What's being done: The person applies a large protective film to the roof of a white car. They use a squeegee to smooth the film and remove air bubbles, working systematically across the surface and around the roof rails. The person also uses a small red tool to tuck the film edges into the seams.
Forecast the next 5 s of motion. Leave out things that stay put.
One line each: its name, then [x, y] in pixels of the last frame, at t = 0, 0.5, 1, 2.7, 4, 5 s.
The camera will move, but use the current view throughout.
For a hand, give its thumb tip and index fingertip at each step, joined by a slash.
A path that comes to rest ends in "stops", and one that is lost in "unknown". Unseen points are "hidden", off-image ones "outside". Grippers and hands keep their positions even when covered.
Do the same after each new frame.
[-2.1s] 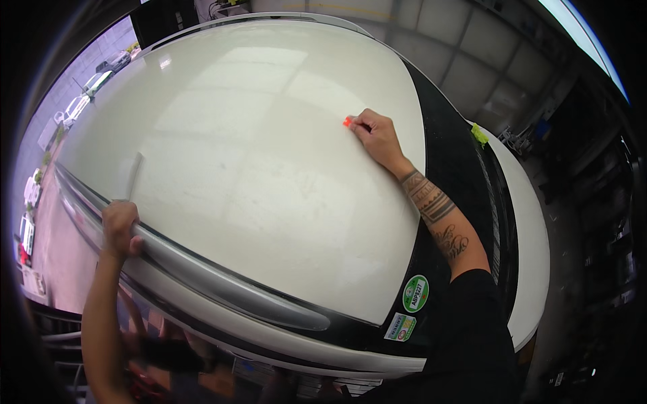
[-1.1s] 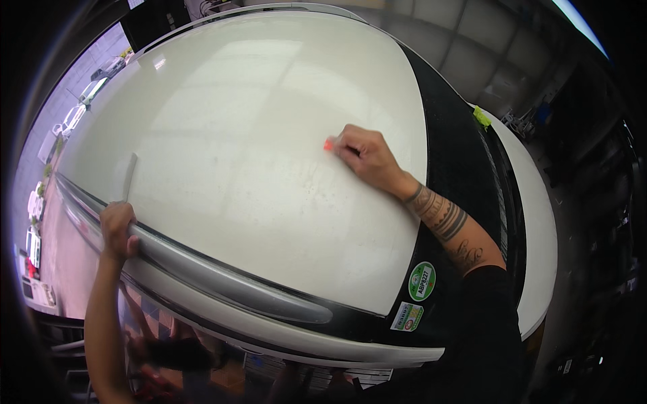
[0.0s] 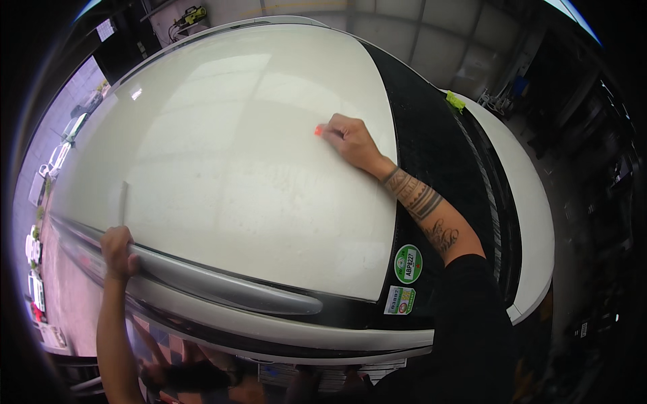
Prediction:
small red-orange tool: [318, 131] [313, 174] [379, 98] [363, 270] [364, 274] hidden
left hand: [138, 252]/[126, 245] [135, 253]/[123, 245] [140, 241]/[129, 234] [176, 176]/[163, 151] [358, 277]/[357, 275] [322, 70]/[322, 70]
right hand: [326, 132]/[330, 136] [327, 142]/[333, 143] [383, 101]/[384, 103] [371, 272]/[371, 270] [362, 274]/[365, 273] [371, 340]/[397, 319]

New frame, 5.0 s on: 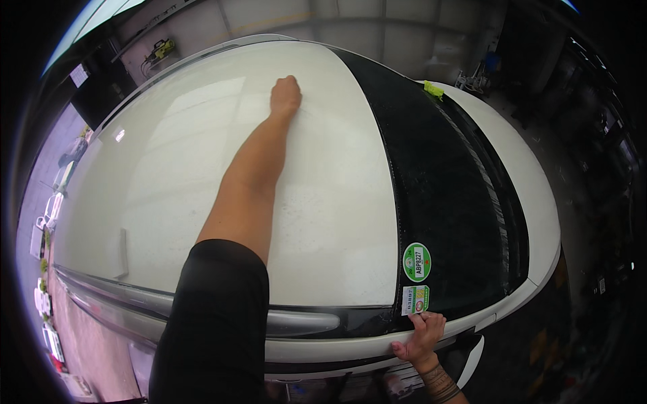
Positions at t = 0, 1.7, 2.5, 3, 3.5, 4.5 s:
left hand: [291, 88]/[292, 88] [161, 128]/[158, 133] [220, 119]/[216, 122] [170, 140]/[166, 144] [170, 136]/[166, 142] [287, 140]/[284, 143]
right hand: [389, 342]/[411, 316] [409, 327]/[420, 308] [414, 321]/[424, 305] [416, 323]/[423, 309] [413, 320]/[419, 306] [427, 312]/[431, 302]

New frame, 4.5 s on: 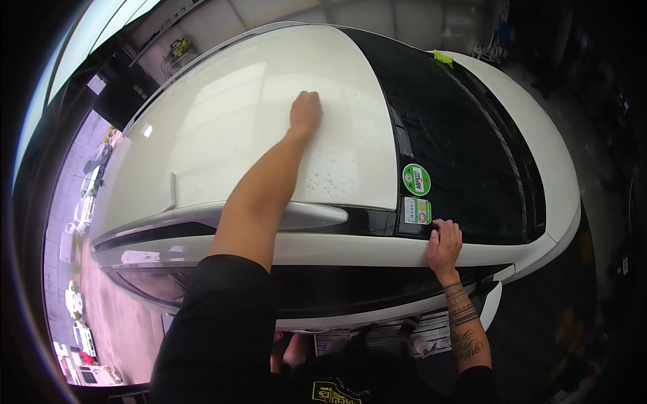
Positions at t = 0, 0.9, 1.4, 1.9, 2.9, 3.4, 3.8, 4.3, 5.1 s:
small red-orange tool: hidden hidden hidden hidden hidden [217, 141] [233, 145] [210, 146] [288, 170]
left hand: [302, 99]/[300, 102] [249, 117]/[249, 120] [195, 147]/[193, 149] [200, 148]/[200, 149] [243, 135]/[243, 145] [223, 143]/[219, 146] [224, 147]/[220, 152] [215, 144]/[210, 150] [323, 174]/[323, 173]
right hand: [433, 234]/[437, 225] [432, 231]/[435, 223] [432, 232]/[434, 223] [434, 228]/[437, 220] [440, 228]/[442, 221] [443, 229]/[446, 221] [442, 234]/[444, 225] [440, 231]/[444, 224] [332, 173]/[327, 163]

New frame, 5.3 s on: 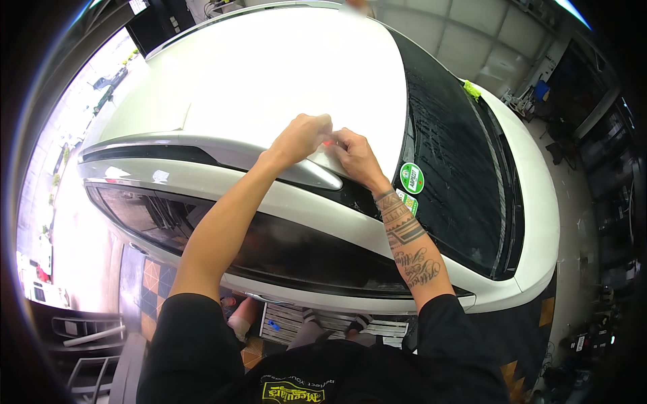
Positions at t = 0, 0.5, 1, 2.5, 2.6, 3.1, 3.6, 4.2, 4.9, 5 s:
small red-orange tool: [328, 143] [318, 162] [368, 116] [342, 117] [322, 148] [326, 132] [358, 89] [349, 90] [280, 140] [322, 88]
small clear plastic case: [178, 115] [178, 115] [178, 115] [178, 115] [178, 115] [178, 115] [178, 115] [178, 115] [172, 110] [177, 102]
left hand: [325, 135]/[326, 133] [256, 165]/[245, 134] [220, 133]/[203, 132] [221, 135]/[205, 135] [219, 136]/[203, 136] [222, 134]/[205, 135] [222, 132]/[206, 133] [215, 124]/[212, 123] [184, 115]/[183, 101] [184, 111]/[183, 97]
right hand: [333, 145]/[329, 139] [335, 147]/[340, 150] [365, 118]/[370, 126] [350, 114]/[354, 118] [338, 125]/[343, 129] [332, 130]/[339, 134] [339, 107]/[339, 109] [338, 101]/[337, 103] [300, 120]/[301, 122] [317, 100]/[317, 103]

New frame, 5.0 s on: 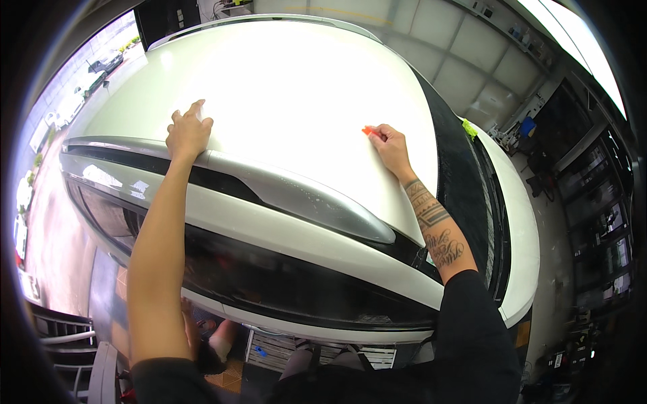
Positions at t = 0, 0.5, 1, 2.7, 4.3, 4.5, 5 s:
small red-orange tool: [368, 130] [327, 154] [298, 171] [256, 148] [338, 105] [271, 148] [248, 131]
small clear plastic case: [196, 112] [174, 108] [174, 106] [173, 105] [176, 102] [164, 109] [157, 110]
left hand: [200, 124]/[199, 106] [187, 119]/[189, 112] [188, 120]/[192, 110] [190, 121]/[194, 111] [186, 116]/[184, 96] [177, 118]/[173, 101] [179, 120]/[173, 103]
right hand: [360, 142]/[359, 145] [342, 152]/[343, 155] [322, 135]/[323, 140] [269, 128]/[269, 130] [328, 117]/[330, 119] [288, 133]/[289, 132] [261, 128]/[264, 128]

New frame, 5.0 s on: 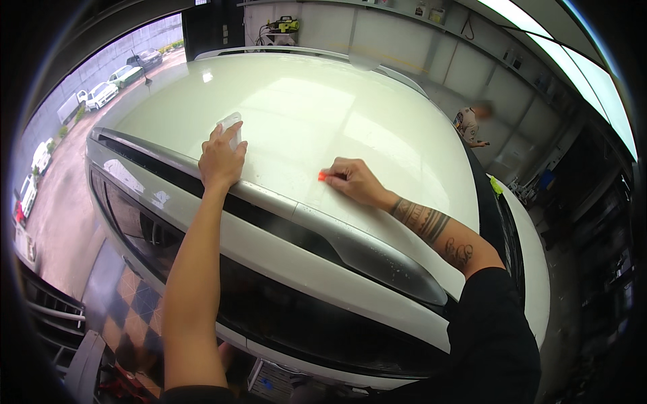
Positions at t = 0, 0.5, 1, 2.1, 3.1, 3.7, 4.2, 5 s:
small red-orange tool: [322, 176] [333, 157] [346, 133] [349, 132] [442, 276] [475, 273] [466, 272] [419, 254]
small clear plastic case: [231, 128] [235, 128] [239, 126] [219, 121] [220, 135] stops
left hand: [248, 145]/[245, 124] [245, 142]/[242, 123] [250, 142]/[248, 123] [228, 138]/[229, 118] [378, 230]/[359, 231] [380, 231]/[362, 235] [377, 228]/[364, 231] [410, 244]/[415, 231]
right hand: [338, 177]/[339, 176] [331, 170]/[333, 170] [335, 145]/[337, 146] [359, 136]/[358, 139] [454, 276]/[454, 275] [466, 283]/[467, 282] [458, 276]/[459, 277] [426, 257]/[422, 252]

